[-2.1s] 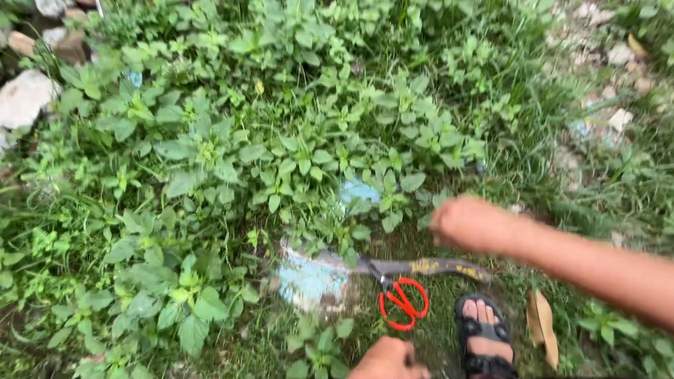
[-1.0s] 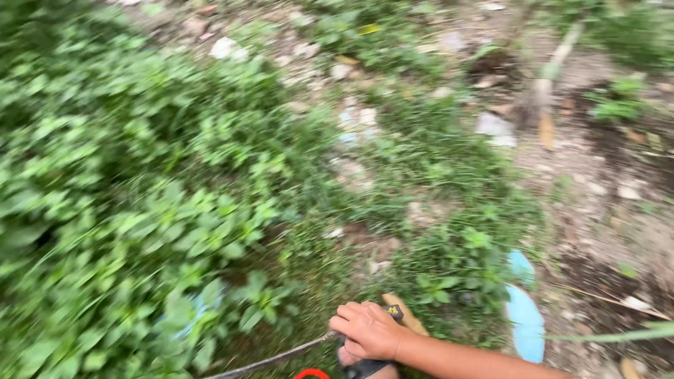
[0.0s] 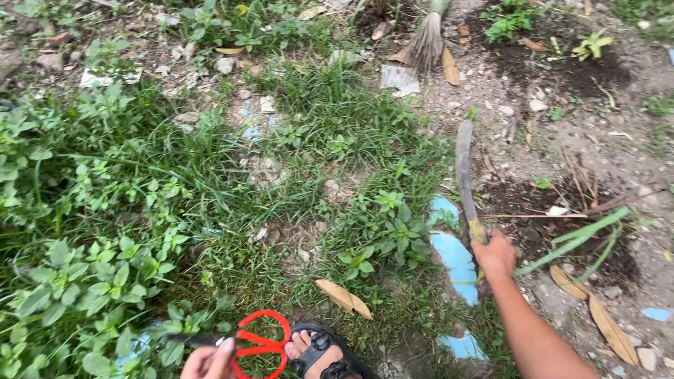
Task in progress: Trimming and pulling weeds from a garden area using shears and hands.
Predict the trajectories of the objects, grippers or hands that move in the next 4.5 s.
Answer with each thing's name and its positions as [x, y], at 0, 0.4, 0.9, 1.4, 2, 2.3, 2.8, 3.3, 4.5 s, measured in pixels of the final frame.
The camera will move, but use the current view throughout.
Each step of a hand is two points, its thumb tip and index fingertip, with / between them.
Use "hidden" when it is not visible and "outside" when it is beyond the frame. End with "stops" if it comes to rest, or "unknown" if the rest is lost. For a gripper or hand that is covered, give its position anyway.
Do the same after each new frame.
red-handled scissors: [238, 343] [308, 301] [408, 286] [393, 278] [374, 277] [383, 275] [417, 273] [459, 276] [467, 273]
left hand: [227, 351]/[224, 352] [299, 292]/[298, 301] [295, 312]/[288, 301] [308, 376]/[291, 346] outside outside/[304, 369] [368, 369]/[371, 335] [414, 305]/[409, 295] [410, 263]/[409, 256]
right hand: [477, 242]/[489, 236] [336, 306]/[328, 284] [407, 286]/[412, 272] [379, 282]/[400, 266] [350, 293]/[374, 282] [358, 303]/[387, 284] [410, 276]/[423, 292] [455, 276]/[457, 272] [450, 243]/[444, 266]

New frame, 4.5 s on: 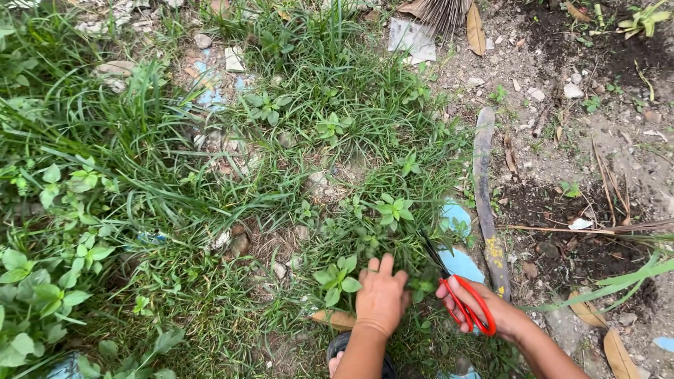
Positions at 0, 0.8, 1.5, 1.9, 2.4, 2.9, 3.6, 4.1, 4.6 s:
red-handled scissors: [451, 285] [473, 304] [453, 298] [452, 278] [461, 281] [444, 279] [436, 282] [436, 280] [433, 289]
left hand: [399, 294]/[398, 284] [399, 275]/[401, 270] [391, 278]/[392, 276] [384, 275]/[380, 271] [380, 274]/[379, 262] [380, 278]/[377, 265] [374, 267]/[371, 261] [368, 265]/[365, 258] [368, 266]/[363, 261]
right hand: [451, 277]/[438, 298] [461, 327]/[485, 295] [443, 312]/[460, 285] [439, 277]/[445, 282] [452, 285]/[465, 290] [433, 297]/[453, 265] [427, 297]/[443, 263] [433, 303]/[447, 265] [419, 300]/[441, 267]

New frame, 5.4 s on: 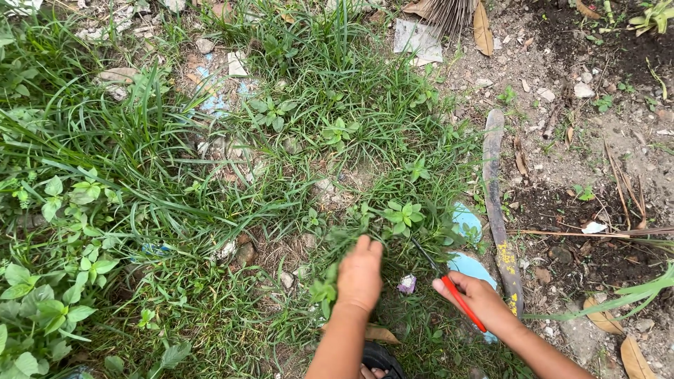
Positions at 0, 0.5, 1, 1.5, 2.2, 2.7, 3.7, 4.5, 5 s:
red-handled scissors: [448, 282] [410, 296] [427, 306] [408, 297] [396, 277] [410, 289] [397, 276] stops
left hand: [355, 271]/[373, 255] [357, 253]/[357, 248] [348, 256]/[357, 235] [347, 263]/[349, 253] [351, 254]/[352, 245] [384, 242]/[354, 208] [344, 235]/[347, 232] [348, 237]/[349, 234] [348, 241]/[349, 236]
right hand: [437, 284]/[446, 299] [408, 280]/[406, 322] [427, 292]/[424, 335] [406, 284]/[416, 322] [395, 260]/[392, 299] [410, 276]/[413, 315] [393, 265]/[401, 299] [392, 264]/[395, 299] [396, 272]/[407, 300]

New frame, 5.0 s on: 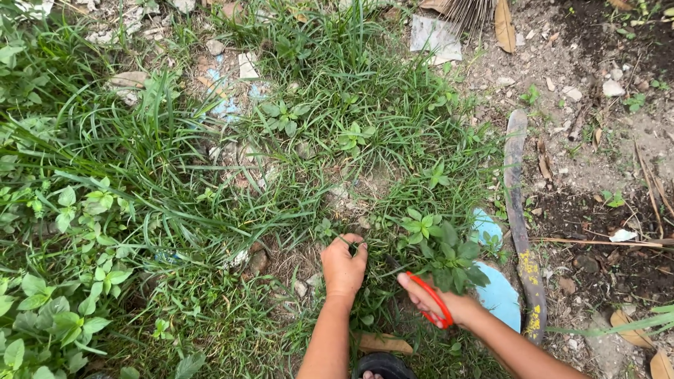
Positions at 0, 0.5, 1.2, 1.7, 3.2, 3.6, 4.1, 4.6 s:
red-handled scissors: [412, 281] [423, 301] [411, 290] [431, 290] [418, 290] [446, 312] [435, 296] [448, 310]
bunch of grass and weeds: hidden hidden hidden hidden [357, 282] [374, 281] [387, 289] [374, 282]
left hand: [361, 248]/[362, 244] [358, 258]/[363, 249] [358, 253]/[358, 248] [378, 271]/[361, 245] [344, 266]/[348, 243] [362, 279]/[365, 266] [375, 278]/[381, 274] [369, 279]/[372, 268]
right hand: [410, 279]/[422, 308] [423, 289]/[427, 330] [408, 276]/[416, 315] [430, 286]/[438, 316] [418, 280]/[428, 314] [449, 301]/[456, 340] [431, 292]/[442, 323] [447, 305]/[454, 338]

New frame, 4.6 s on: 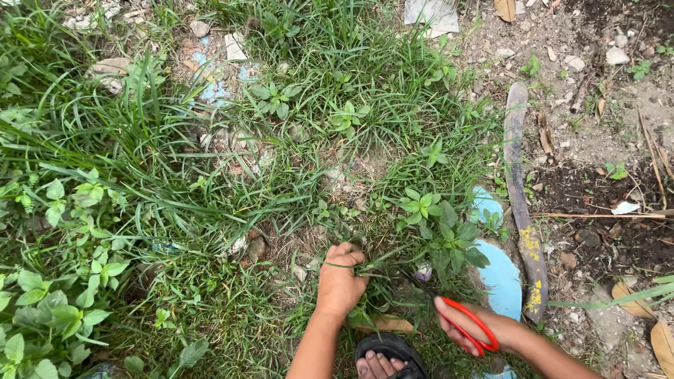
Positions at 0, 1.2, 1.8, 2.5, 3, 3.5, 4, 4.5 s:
red-handled scissors: [442, 305] [402, 301] [402, 300] [402, 297] [408, 291] [391, 281] [412, 270] [386, 269]
bunch of grass and weeds: [366, 279] [343, 286] [341, 284] [334, 281] [336, 279] [332, 280] [343, 268] [332, 259]
left hand: [362, 276]/[364, 265] [339, 296]/[345, 284] [338, 299]/[335, 277] [338, 287]/[338, 277] [339, 288]/[333, 274] [331, 290]/[324, 270] [324, 271]/[329, 259] [328, 261]/[330, 244]
right hand: [441, 300]/[449, 333] [398, 295]/[414, 326] [400, 294]/[419, 324] [400, 291]/[422, 323] [404, 293]/[423, 312] [392, 297]/[410, 268] [407, 292]/[422, 245] [381, 276]/[406, 258]

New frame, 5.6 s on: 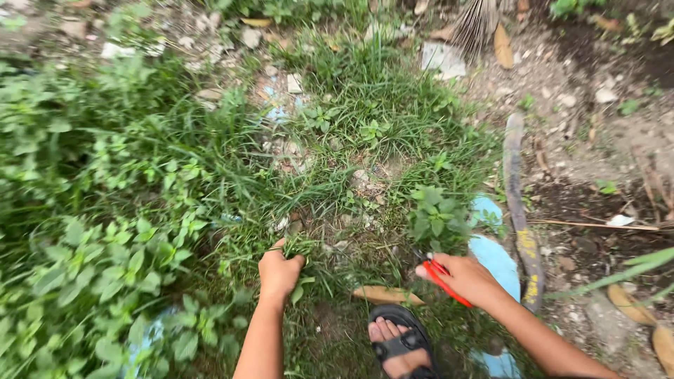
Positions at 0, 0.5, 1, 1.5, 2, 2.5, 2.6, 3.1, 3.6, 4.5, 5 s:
red-handled scissors: [430, 267] [485, 297] [425, 299] [455, 271] [417, 254] [404, 257] [413, 250] [387, 245] [399, 243] [414, 254] [387, 261]
bunch of grass and weeds: [301, 256] [322, 270] [343, 269] [375, 290] [362, 261] [355, 245] [349, 240] [355, 245] [346, 244] [350, 251] [340, 259]
left hand: [299, 260]/[296, 244] [323, 281]/[314, 263] [339, 279]/[328, 257] [367, 310]/[375, 291] [358, 260]/[361, 252] [357, 250]/[346, 239] [351, 248]/[338, 229] [348, 253]/[348, 245] [350, 252]/[347, 249] [347, 260]/[344, 253] [346, 265]/[340, 260]
right hand: [425, 275]/[439, 281] [473, 305]/[480, 309] [425, 309]/[447, 303] [457, 285]/[473, 260] [417, 275]/[422, 238] [411, 264]/[413, 248] [424, 260]/[421, 239] [392, 251]/[395, 233] [404, 257]/[406, 231] [420, 260]/[424, 247] [391, 267]/[397, 251]

